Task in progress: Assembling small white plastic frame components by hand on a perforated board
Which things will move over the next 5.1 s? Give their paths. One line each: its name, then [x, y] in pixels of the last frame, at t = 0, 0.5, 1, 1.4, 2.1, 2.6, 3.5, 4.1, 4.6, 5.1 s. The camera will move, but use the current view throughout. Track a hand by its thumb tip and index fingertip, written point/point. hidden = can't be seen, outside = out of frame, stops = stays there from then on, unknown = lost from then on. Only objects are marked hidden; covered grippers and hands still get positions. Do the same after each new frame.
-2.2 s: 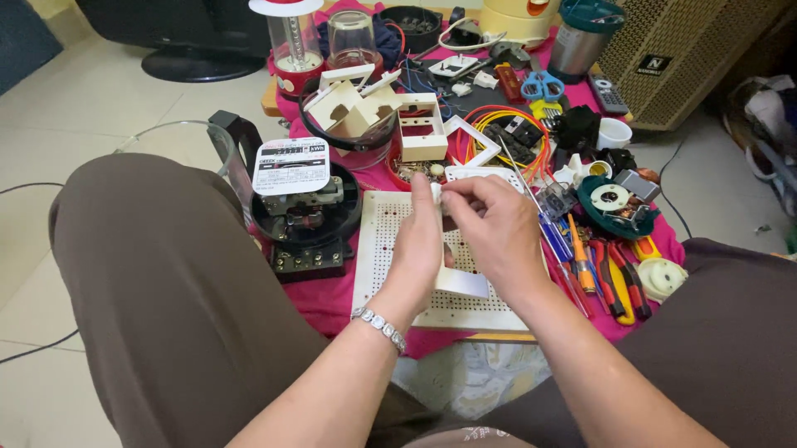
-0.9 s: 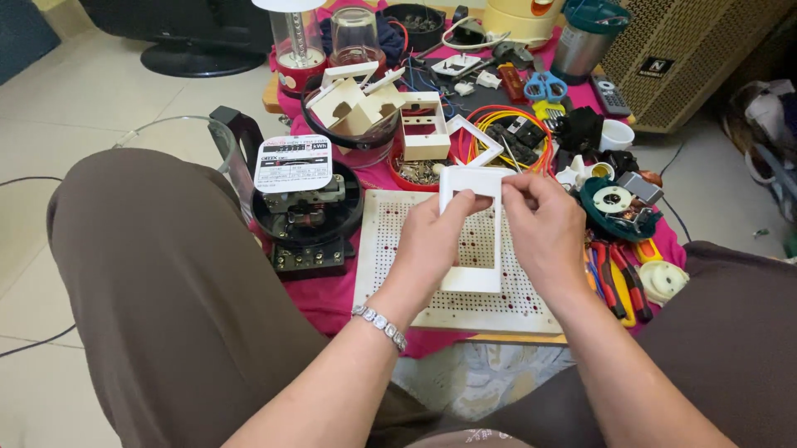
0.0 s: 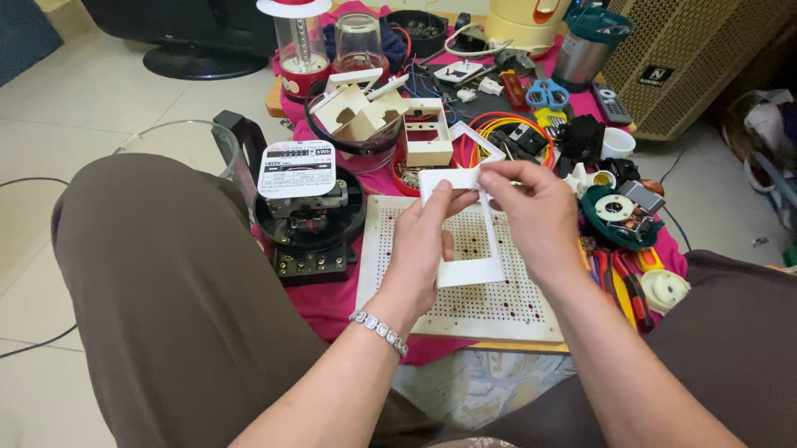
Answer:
white rectangular plastic switch frame: [460, 228] [460, 231] [464, 231] [439, 213] [485, 176] [456, 198] [473, 219] [472, 216] [471, 223] [461, 219]
small crumpled whitish wipe: hidden hidden hidden hidden [540, 197] [495, 159] [465, 173] [484, 168] [457, 176] [449, 193]
left hand: [442, 183]/[464, 190] [450, 191]/[466, 203] [453, 188]/[470, 194] [414, 178]/[432, 185] [438, 167]/[439, 185] [413, 166]/[437, 173] [436, 183]/[454, 182] [433, 186]/[448, 180] [438, 192]/[452, 187] [432, 187]/[470, 182]
right hand: [484, 178]/[486, 165] [485, 188]/[484, 175] [493, 183]/[497, 173] [479, 233]/[466, 231] [521, 202]/[523, 183] [486, 174]/[489, 144] [466, 180]/[464, 166] [482, 178]/[478, 173] [469, 182]/[465, 175] [452, 187]/[451, 181]

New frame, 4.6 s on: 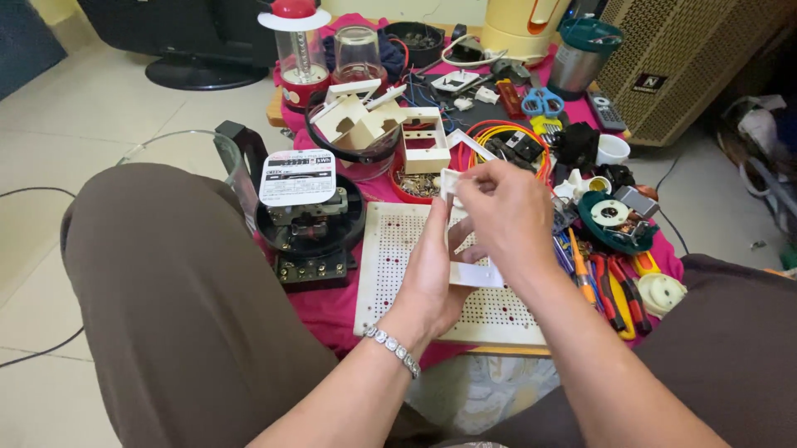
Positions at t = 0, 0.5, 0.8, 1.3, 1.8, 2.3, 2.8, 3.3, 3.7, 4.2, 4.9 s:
white rectangular plastic switch frame: [468, 230] [458, 227] [461, 229] [441, 205] [447, 203] [431, 189] [441, 197] [444, 192] [449, 203] [440, 202] [464, 220]
small crumpled whitish wipe: [453, 184] [446, 202] [441, 213] [432, 234] [436, 240] [441, 241] [446, 243] [465, 239] [461, 241] [456, 243] [489, 185]
left hand: [434, 201]/[449, 195] [429, 196]/[466, 190] [432, 203]/[464, 198] [405, 170]/[451, 178] [403, 171]/[458, 178] [389, 160]/[423, 153] [400, 169]/[432, 164] [404, 161]/[438, 156] [410, 180]/[429, 177] [407, 174]/[425, 172] [431, 190]/[447, 188]
right hand: [465, 190]/[461, 184] [448, 195]/[447, 189] [449, 188]/[448, 182] [427, 242]/[423, 236] [440, 249]/[430, 237] [462, 251]/[459, 243] [441, 252]/[434, 242] [470, 245]/[469, 237] [469, 232]/[470, 227] [460, 250]/[462, 244] [484, 190]/[485, 185]

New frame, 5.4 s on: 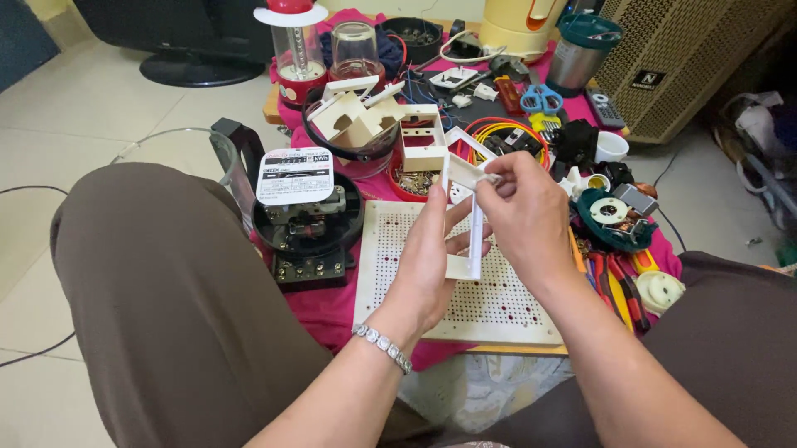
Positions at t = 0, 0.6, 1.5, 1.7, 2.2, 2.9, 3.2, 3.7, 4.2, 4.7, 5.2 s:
white rectangular plastic switch frame: [463, 218] [467, 219] [472, 222] [471, 226] [480, 241] [482, 242] [480, 241] [476, 241] [459, 231] [456, 225] [456, 219]
small crumpled whitish wipe: [488, 180] [489, 184] [499, 187] [501, 190] [485, 191] [481, 187] [474, 190] [462, 188] [451, 213] stops
left hand: [434, 182]/[450, 182] [442, 184]/[456, 174] [440, 180]/[458, 186] [436, 186]/[460, 188] [447, 199]/[476, 202] [448, 200]/[475, 202] [442, 202]/[470, 203] [439, 203]/[467, 199] [422, 197]/[458, 200] [421, 195]/[459, 201] [420, 188]/[461, 191]
right hand: [481, 189]/[488, 177] [491, 190]/[486, 178] [504, 188]/[498, 180] [509, 188]/[498, 181] [493, 191]/[491, 183] [486, 190]/[484, 178] [476, 195]/[472, 180] [468, 197]/[464, 189] [447, 220]/[442, 214] stops

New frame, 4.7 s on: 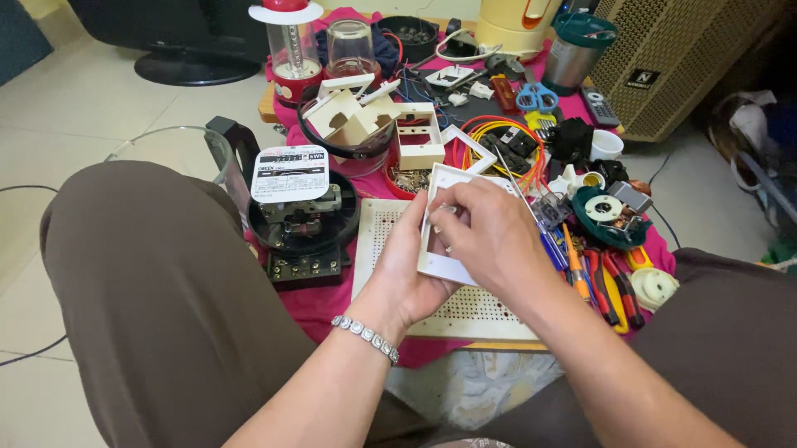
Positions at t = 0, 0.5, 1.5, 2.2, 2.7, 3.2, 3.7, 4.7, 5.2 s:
white rectangular plastic switch frame: [453, 224] [453, 218] [452, 219] [441, 210] [435, 199] [435, 203] [436, 198] [463, 273] [458, 275]
small crumpled whitish wipe: [445, 212] [445, 209] [441, 232] [448, 251] [456, 252] [463, 252] [459, 247] [504, 237] [481, 242]
left hand: [417, 194]/[456, 200] [416, 187]/[457, 190] [421, 192]/[447, 185] [401, 181]/[421, 180] [396, 170]/[422, 166] [403, 173]/[420, 169] [397, 171]/[416, 165] [478, 245]/[476, 245] [449, 245]/[446, 219]
right hand: [441, 218]/[437, 211] [440, 216]/[443, 212] [439, 234]/[438, 230] [442, 260]/[434, 253] [474, 243]/[462, 240] [458, 256]/[458, 257] [469, 254]/[459, 254] [510, 245]/[504, 228] [484, 254]/[483, 235]

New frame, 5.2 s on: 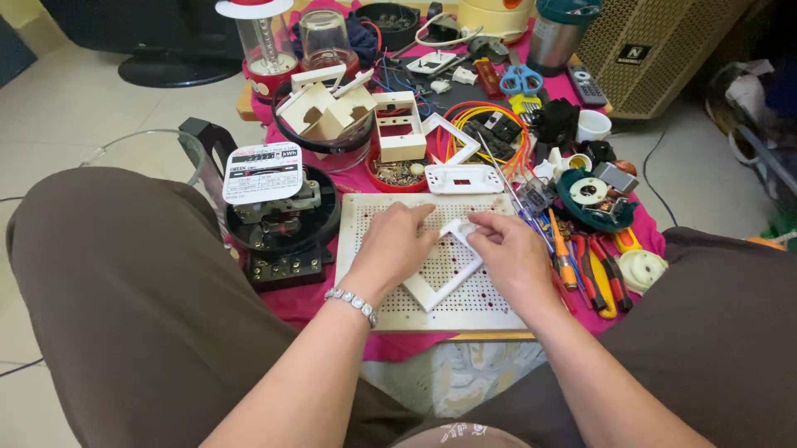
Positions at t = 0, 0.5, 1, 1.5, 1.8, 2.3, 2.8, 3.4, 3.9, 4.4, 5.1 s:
small crumpled whitish wipe: [468, 229] [473, 223] hidden hidden hidden hidden hidden [406, 261] hidden hidden [404, 263]
left hand: [434, 233]/[431, 207] [419, 286]/[414, 244] [416, 285]/[403, 241] [420, 289]/[401, 252] [418, 282]/[402, 253] [406, 279]/[395, 256] [407, 275]/[391, 255] [419, 281]/[399, 255] [428, 294]/[408, 255] [426, 297]/[400, 247] [418, 295]/[398, 246]
right hand: [471, 241]/[470, 221] [473, 234]/[469, 216] [462, 222]/[458, 217] [448, 238]/[435, 237] [430, 245]/[417, 242] [413, 258]/[401, 258] [409, 256]/[398, 255] [414, 254]/[411, 255] [420, 253]/[416, 254] [403, 257]/[400, 259] [413, 265]/[413, 267]

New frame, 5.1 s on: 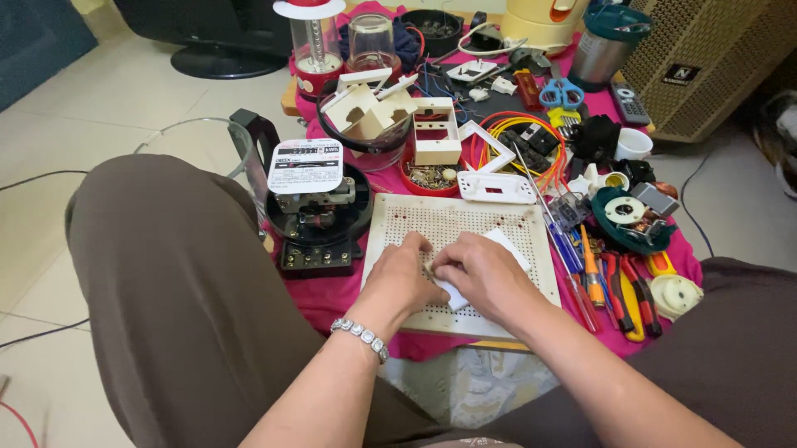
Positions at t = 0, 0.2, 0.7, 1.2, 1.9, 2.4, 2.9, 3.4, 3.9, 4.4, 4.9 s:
left hand: [442, 301]/[425, 250] [443, 302]/[425, 249] [444, 299]/[427, 251] [437, 278]/[437, 257] [438, 279]/[444, 252] [439, 280]/[445, 254] [440, 279]/[447, 257] [440, 278]/[446, 253] [437, 277]/[443, 248] [438, 277]/[427, 241] [438, 275]/[434, 249]
right hand: [439, 270]/[438, 272] [453, 290]/[454, 290] [459, 291]/[457, 294] [476, 298]/[470, 293] [495, 236]/[496, 232] [499, 245]/[499, 241] [508, 257]/[506, 255] [501, 233]/[501, 229] [500, 236]/[499, 234] [491, 235]/[487, 237] [494, 233]/[487, 234]

